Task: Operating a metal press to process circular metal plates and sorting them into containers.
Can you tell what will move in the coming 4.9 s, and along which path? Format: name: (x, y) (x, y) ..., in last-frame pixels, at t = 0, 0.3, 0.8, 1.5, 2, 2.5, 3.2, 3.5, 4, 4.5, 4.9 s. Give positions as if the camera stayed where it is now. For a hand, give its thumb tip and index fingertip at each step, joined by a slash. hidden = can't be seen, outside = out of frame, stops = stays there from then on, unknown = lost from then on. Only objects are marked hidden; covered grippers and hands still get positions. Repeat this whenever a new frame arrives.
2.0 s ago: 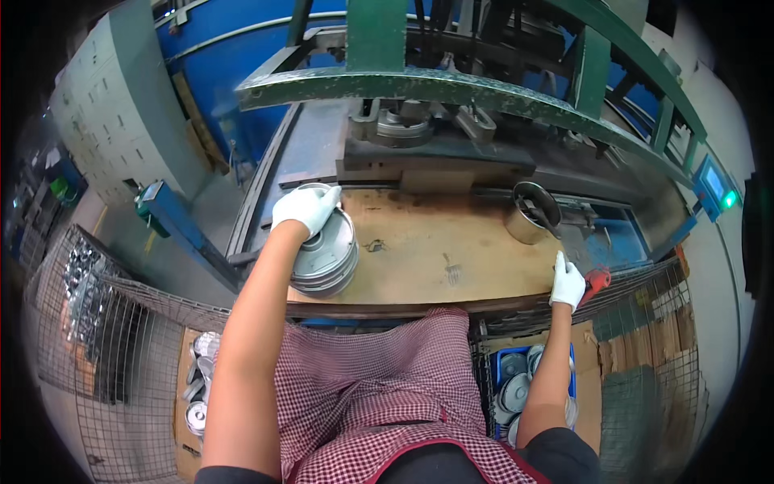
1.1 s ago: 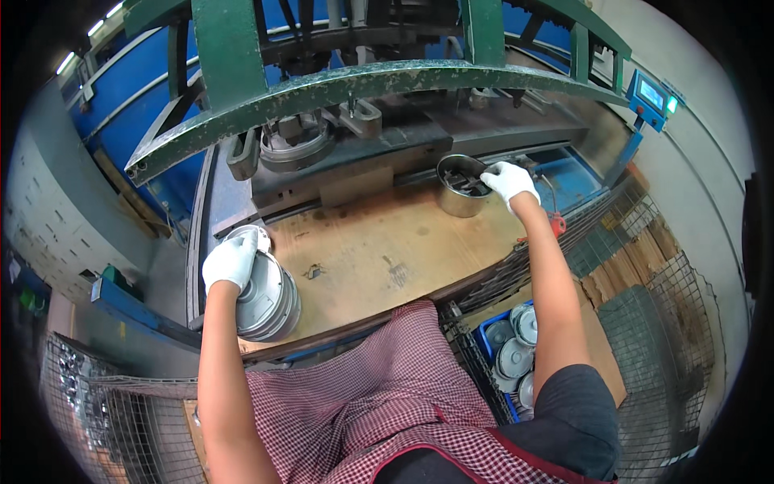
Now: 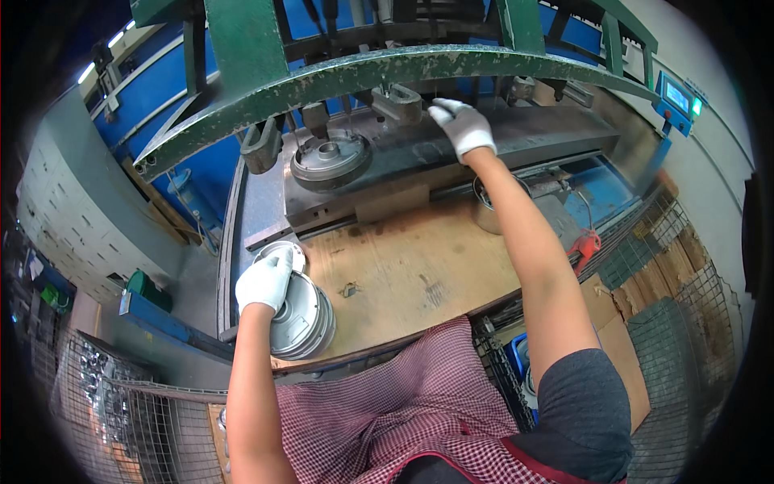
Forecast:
dark-handled brush: (426, 106) (505, 110) (512, 197) hidden hidden hidden hidden hidden hidden (509, 204) (509, 204)
stack of round metal plates: hidden hidden hidden (308, 420) (308, 420) (309, 415) (310, 426) (250, 452) (197, 439) (260, 306) (268, 295)
left hand: (287, 251)/(282, 264) (286, 252)/(280, 266) (287, 252)/(281, 260) (252, 445)/(257, 445) (313, 445)/(326, 447) (308, 407)/(314, 422) (316, 434)/(309, 437) (258, 465)/(255, 460) (181, 435)/(176, 405) (219, 254)/(251, 260) (232, 243)/(233, 241)
right hand: (433, 110)/(440, 103) (503, 114)/(513, 113) (522, 186)/(529, 184) (384, 296)/(379, 263) (223, 387)/(219, 368) (228, 392)/(224, 378) (228, 390)/(230, 379) (215, 392)/(200, 370) (220, 406)/(211, 357) (300, 285)/(322, 250) (512, 228)/(544, 197)

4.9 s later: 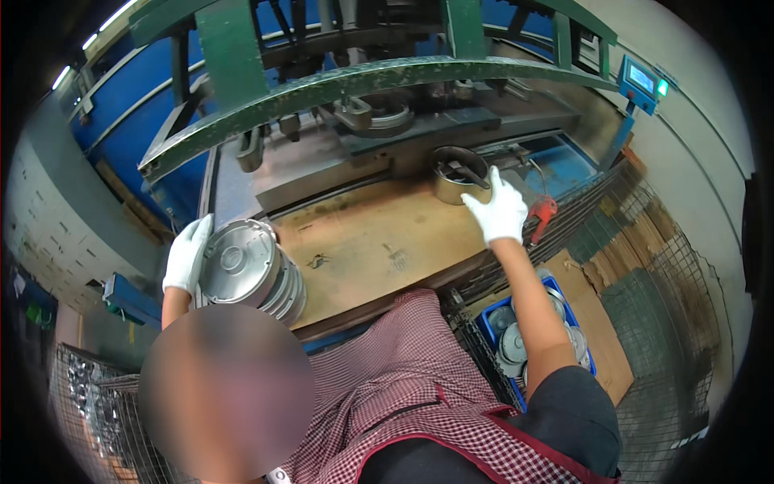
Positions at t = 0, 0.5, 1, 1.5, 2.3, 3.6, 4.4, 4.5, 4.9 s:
dark-handled brush: (467, 175) (477, 155) (441, 108) hidden hidden (468, 175) stops
left hand: (208, 220)/(209, 221) (243, 206)/(230, 234) (243, 208)/(232, 232) (247, 209)/(242, 226) (248, 208)/(241, 230) (224, 200)/(218, 225) (244, 201)/(233, 220) (240, 195)/(232, 218) (258, 200)/(253, 217)
right hand: (468, 196)/(496, 167) (504, 162)/(509, 166) (466, 114)/(473, 120) (361, 94)/(364, 84) (293, 111)/(306, 117) (484, 204)/(492, 200) (491, 210)/(491, 211) (490, 206)/(496, 217) (504, 201)/(505, 206)

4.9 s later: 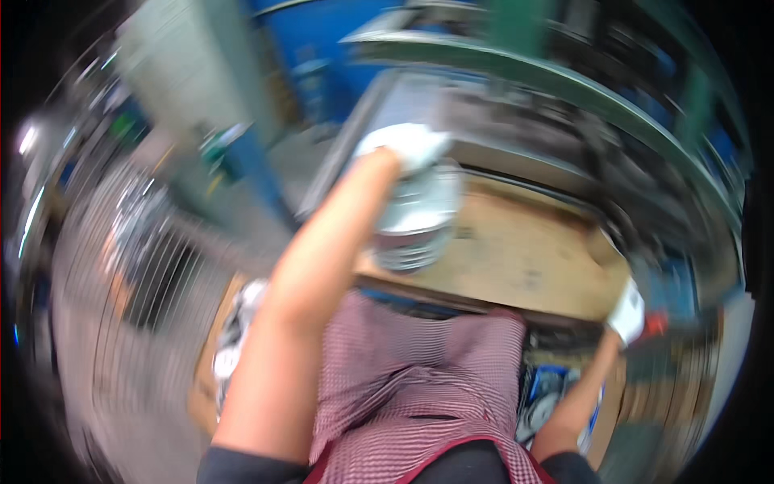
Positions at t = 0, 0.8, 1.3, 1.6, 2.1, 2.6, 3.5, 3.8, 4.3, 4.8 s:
red air blow gun: (654, 324) (668, 315) (676, 309) (670, 210) (659, 196) (635, 163) (665, 216) (659, 314) (655, 321) (655, 321)
round metal plate: (635, 158) (635, 158) (635, 158) (635, 158) (635, 158) (635, 158) (635, 158) (635, 158) (635, 158) (498, 107)
left hand: (445, 142)/(424, 154) (457, 147)/(457, 139) (432, 142)/(415, 147) (428, 135)/(400, 149) (431, 135)/(403, 150) unknown
right hand: (631, 287)/(627, 291) (661, 274)/(663, 276) (665, 299)/(665, 304) (656, 212)/(656, 227) (645, 202)/(650, 217) (623, 171)/(634, 178) (652, 219)/(659, 227) (647, 315)/(666, 321) (566, 156)/(574, 153) (509, 118)/(523, 117)

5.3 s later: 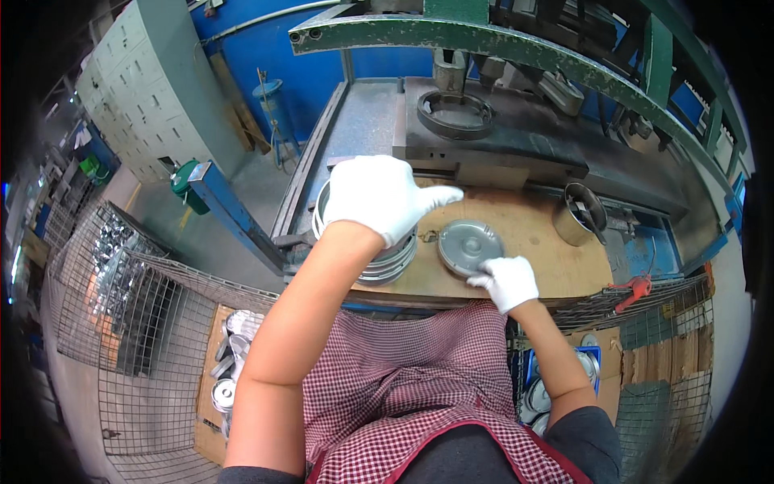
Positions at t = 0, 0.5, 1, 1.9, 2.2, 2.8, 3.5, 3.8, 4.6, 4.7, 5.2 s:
red air blow gun: (636, 289) (636, 289) (636, 289) (642, 288) (655, 279) (500, 255) (599, 267) (636, 280) (633, 290) stops
round metal plate: (470, 247) (475, 252) (475, 252) (475, 252) (475, 252) (470, 250) (474, 258) (509, 310) (569, 395) (579, 409) (581, 413)
round metal plate: (353, 206) (456, 124) (461, 110) stops
left hand: (445, 192)/(398, 190) (471, 154)/(452, 149) (466, 126)/(458, 121) (499, 236)/(488, 220) (474, 300)/(462, 260) (462, 287)/(445, 265) (463, 290)/(447, 270) (472, 357)/(465, 319) (492, 377)/(506, 336) (493, 376)/(503, 337) (459, 353)/(465, 322)
right hand: (473, 280)/(488, 275) (601, 253)/(607, 251) (606, 258)/(605, 265) (633, 276)/(653, 289) (646, 273)/(650, 284) (486, 282)/(501, 264) (584, 274)/(592, 269) (622, 282)/(635, 285) (571, 406)/(564, 400) (570, 415)/(560, 408) (555, 330)/(557, 327)

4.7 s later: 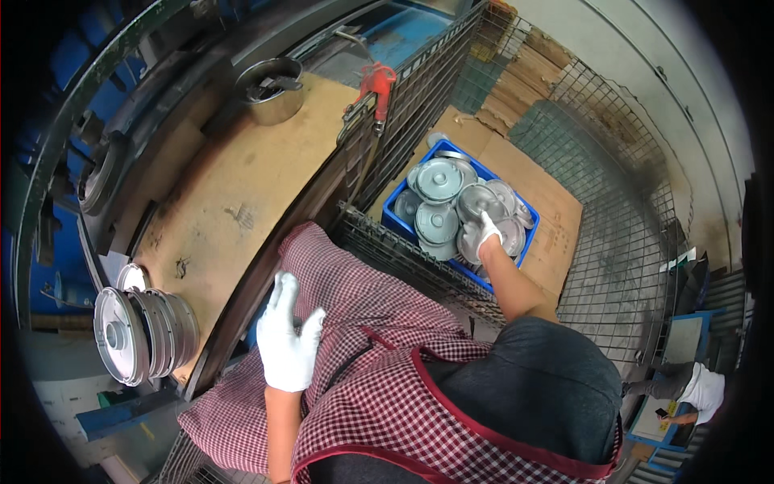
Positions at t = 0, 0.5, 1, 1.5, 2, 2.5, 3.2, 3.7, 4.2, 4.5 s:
dark-handled brush: (282, 83) (282, 83) (282, 83) (282, 83) (282, 83) (282, 83) (277, 85) (161, 83) (220, 17) (269, 63)
left hand: (324, 312)/(289, 278) (256, 347)/(231, 323) (133, 332)/(121, 338) (115, 331)/(106, 307) (100, 273)/(110, 295) (100, 267)/(114, 290) (99, 271)/(112, 290) (101, 273)/(110, 282) (101, 272)/(112, 290) (100, 273)/(109, 281)
right hand: (479, 213)/(466, 216) (357, 193)/(360, 185) (329, 112)/(321, 103) (304, 105)/(319, 119) (338, 111)/(322, 102) (327, 95)/(344, 102) (289, 86)/(298, 75) (168, 83)/(180, 71) (206, 25)/(224, 19) (277, 41)/(287, 36)

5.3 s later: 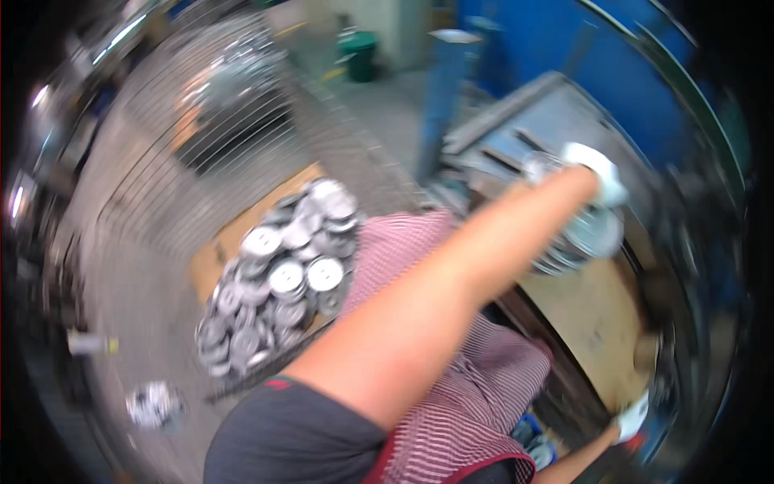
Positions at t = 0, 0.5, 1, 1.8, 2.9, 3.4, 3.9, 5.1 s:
dark-handled brush: hidden hidden hidden hidden (657, 360) (657, 360) (657, 360) (692, 253)
left hand: (614, 195)/(601, 185) (620, 199)/(615, 186) (623, 205)/(621, 188) (613, 200)/(613, 187) (612, 181)/(579, 178) (611, 179)/(577, 172) unknown
right hand: (646, 394)/(648, 397) (654, 395)/(651, 403) (657, 394)/(658, 397) (650, 399)/(656, 397) (641, 394)/(630, 404) (642, 394)/(630, 403) (647, 376)/(664, 386) (693, 253)/(693, 258)

